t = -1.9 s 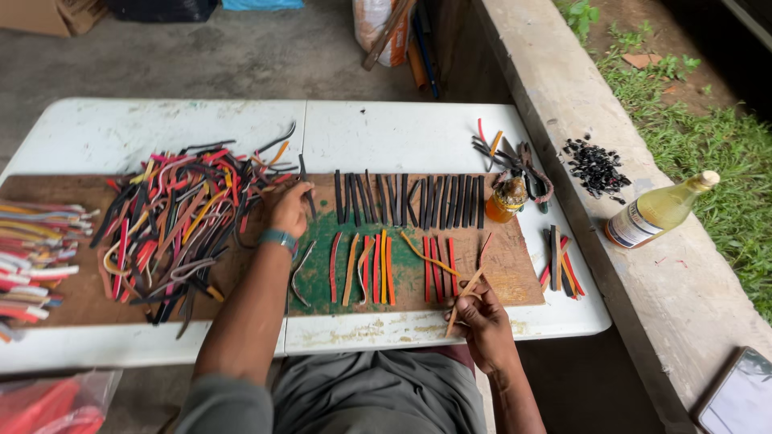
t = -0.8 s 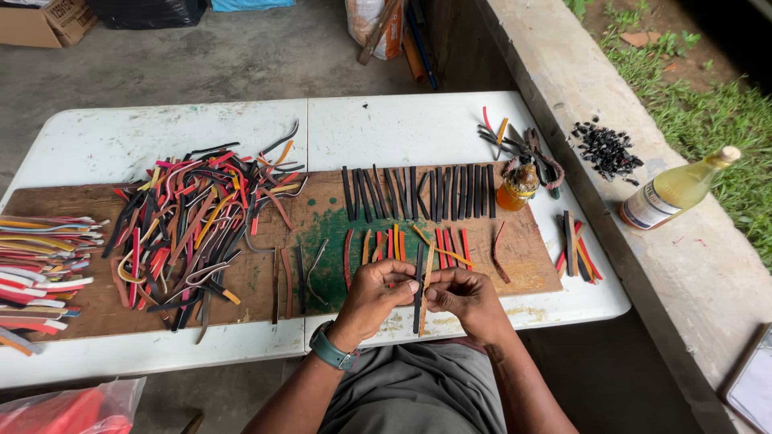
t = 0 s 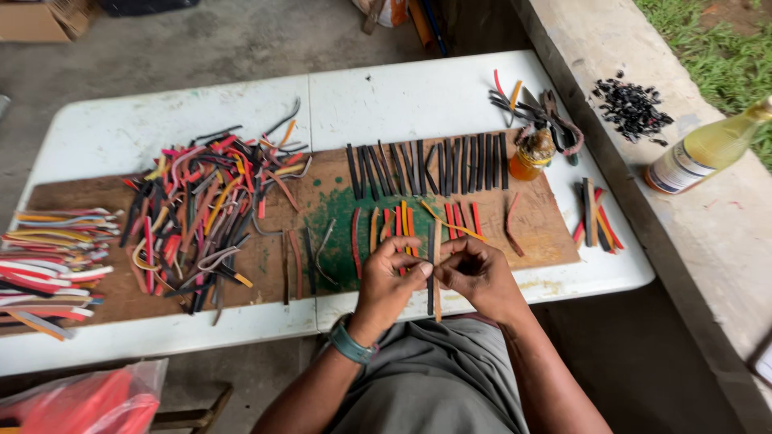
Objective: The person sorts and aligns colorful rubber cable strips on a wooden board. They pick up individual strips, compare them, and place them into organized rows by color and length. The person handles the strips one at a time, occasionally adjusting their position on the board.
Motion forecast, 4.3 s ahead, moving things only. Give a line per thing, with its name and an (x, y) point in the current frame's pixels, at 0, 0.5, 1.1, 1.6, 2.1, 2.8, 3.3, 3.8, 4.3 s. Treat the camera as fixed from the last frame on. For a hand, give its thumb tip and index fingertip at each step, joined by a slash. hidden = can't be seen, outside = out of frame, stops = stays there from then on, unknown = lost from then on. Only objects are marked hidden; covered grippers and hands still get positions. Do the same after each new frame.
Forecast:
tan rubber strip: (437, 270) (434, 280) (435, 281) (435, 289) (431, 298) (432, 305) (425, 311) stops
black rubber strip: (431, 269) (427, 278) (428, 279) (429, 287) (425, 296) (425, 303) (418, 308) stops
left hand: (430, 269)/(423, 246) (421, 262)/(409, 245) (424, 268)/(412, 247) (424, 274)/(419, 252) (423, 272)/(419, 251) (425, 272)/(419, 250) (423, 270)/(426, 266) stops
right hand: (441, 272)/(440, 252) (445, 266)/(445, 262) (439, 270)/(439, 269) (435, 275)/(440, 276) (440, 271)/(439, 271) (438, 271)/(439, 273) (442, 271)/(440, 267) (439, 272)/(436, 270) (434, 277)/(434, 273)

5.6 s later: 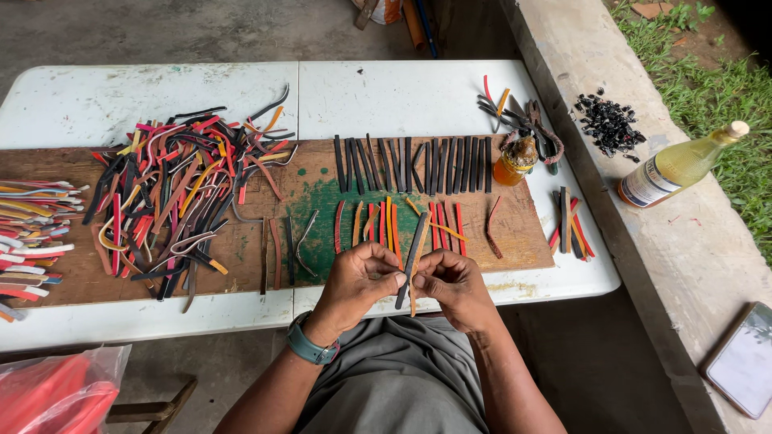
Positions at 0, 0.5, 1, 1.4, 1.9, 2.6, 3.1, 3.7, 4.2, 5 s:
tan rubber strip: (416, 264) (416, 260) (416, 258) (408, 247) (423, 247) (424, 250) (418, 244) (415, 235) (422, 228) (551, 196)
black rubber strip: (410, 260) (410, 259) (410, 256) (402, 248) (417, 243) (418, 248) (412, 242) (409, 234) (417, 227) (546, 195)
left hand: (401, 278)/(395, 266) (401, 274)/(390, 262) (401, 272)/(387, 264) (395, 265)/(399, 255) (403, 277)/(407, 255) (402, 275)/(409, 253) (401, 283)/(409, 250) (402, 276)/(407, 246) (406, 269)/(391, 255) (398, 270)/(399, 258)
right hand: (420, 279)/(418, 270) (418, 279)/(419, 270) (416, 275)/(420, 268) (410, 279)/(409, 265) (418, 280)/(419, 263) (416, 282)/(419, 265) (416, 286)/(417, 266) (416, 279)/(417, 266) (416, 271)/(425, 269) (539, 229)/(534, 234)

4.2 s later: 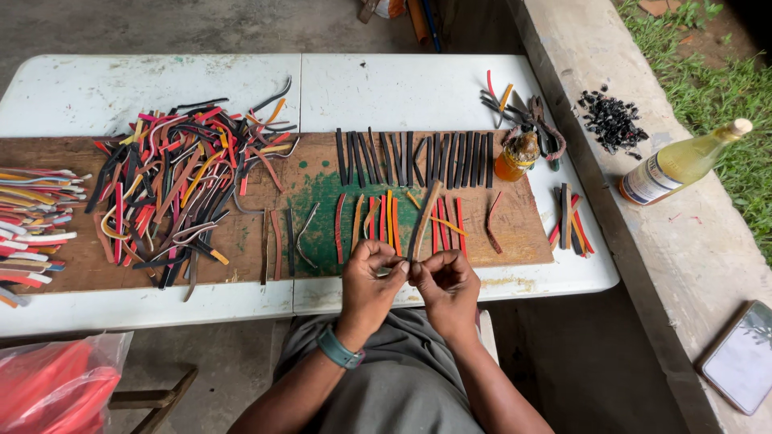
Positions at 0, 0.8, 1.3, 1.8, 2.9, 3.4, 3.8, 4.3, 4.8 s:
tan rubber strip: (423, 224) (554, 195) (573, 219) (562, 221) stops
black rubber strip: (419, 223) (550, 194) (566, 218) (556, 221) stops
black rubber strip: (340, 157) (340, 157) (340, 157) (340, 157) (358, 158) (311, 167) (330, 250) (351, 253) (376, 262)
left hand: (407, 266)/(392, 251) (399, 266)/(400, 254) (374, 267)/(375, 257) (316, 263)/(311, 253) (363, 159)/(353, 159) (315, 167)/(309, 164) (336, 241)/(332, 233) (350, 261)/(355, 238) (371, 275)/(379, 245)
right hand: (416, 268)/(426, 266) (542, 228)/(536, 233) (564, 239)/(571, 240) (556, 249)/(561, 244) (531, 253)/(534, 252) (523, 254)/(525, 252) (511, 245)/(520, 239) (494, 247)/(495, 234) (497, 245)/(496, 232)

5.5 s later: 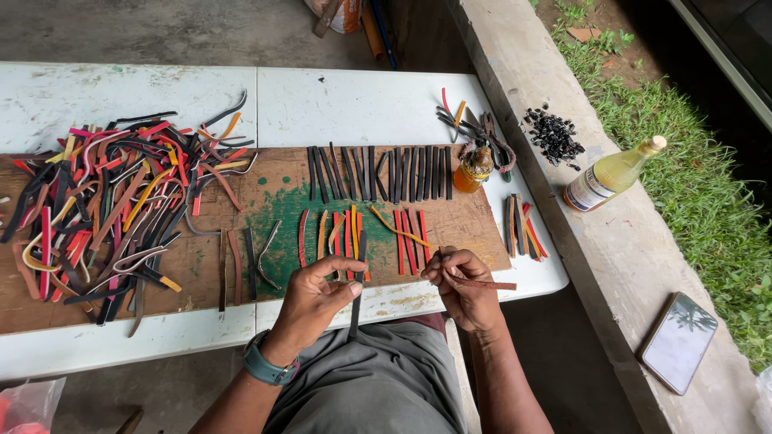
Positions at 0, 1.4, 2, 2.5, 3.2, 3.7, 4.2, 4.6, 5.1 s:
black rubber strip: (358, 285) (364, 294) (366, 294) (359, 293) (360, 298) (356, 288) (353, 305) (356, 296) (356, 282)
curved reddish-brown rubber strip: (473, 282) (376, 284) (376, 285) (369, 291) (371, 292) (363, 297) (365, 306) (365, 301) (365, 286)
left hand: (359, 286)/(364, 270) (368, 265)/(369, 259) (368, 264)/(370, 261) (361, 270)/(365, 266) (362, 282)/(351, 261) (354, 286)/(360, 262) (353, 293)/(361, 268) (356, 288)/(359, 261) (350, 288)/(351, 249)
right hand: (447, 270)/(448, 265) (385, 262)/(381, 263) (385, 263)/(380, 267) (379, 277)/(377, 266) (376, 284)/(386, 268) (367, 292)/(376, 267) (369, 299)/(379, 271) (369, 296)/(380, 269) (375, 285)/(386, 259)

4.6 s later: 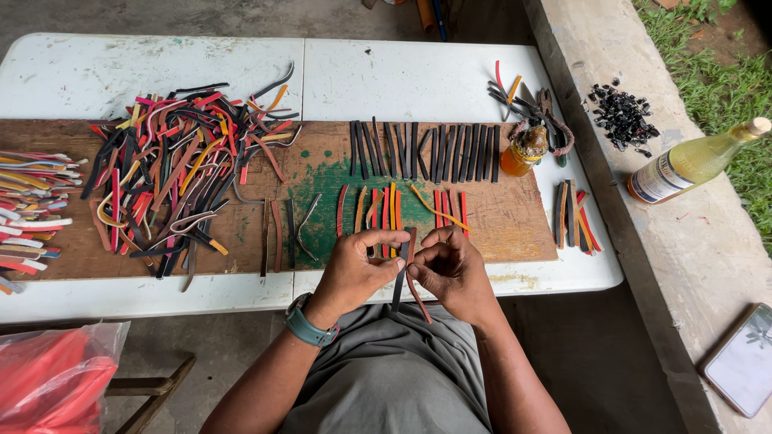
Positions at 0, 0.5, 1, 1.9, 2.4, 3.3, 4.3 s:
black rubber strip: (401, 270) (401, 256) (400, 261) (402, 260) (400, 249) (396, 237) (402, 239)
curved reddish-brown rubber strip: (409, 276) (410, 261) (411, 262) (408, 260) (408, 246) (402, 234) (408, 238)

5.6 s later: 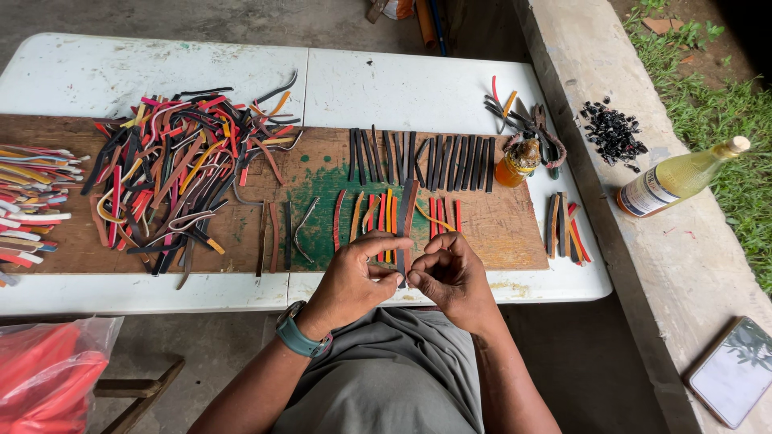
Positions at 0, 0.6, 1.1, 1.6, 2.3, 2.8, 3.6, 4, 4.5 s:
black rubber strip: (402, 234) (411, 220) (415, 222) (422, 233) (564, 212) (555, 218) stops
curved reddish-brown rubber strip: (408, 233) (416, 220) (420, 224) (427, 234) (571, 211) (561, 218) (570, 222) (570, 222) hidden
red rubber strip: (458, 223) (458, 223) (458, 223) (458, 223) (458, 223) (458, 223) (458, 223) (454, 240) (515, 221)
left hand: (396, 274)/(411, 240) (405, 262)/(388, 217) (403, 270)/(391, 230) (413, 262)/(413, 257) (432, 289)/(430, 285) (435, 327)/(433, 314) (335, 235)/(332, 223) (271, 238)/(267, 227) (276, 232)/(272, 220)
right hand: (414, 276)/(428, 252) (420, 264)/(431, 251) (416, 266)/(415, 255) (427, 266)/(425, 267) (558, 229)/(553, 228) (568, 233)/(567, 227) (480, 211)/(480, 201) (467, 216)/(476, 212) (557, 206)/(559, 201)

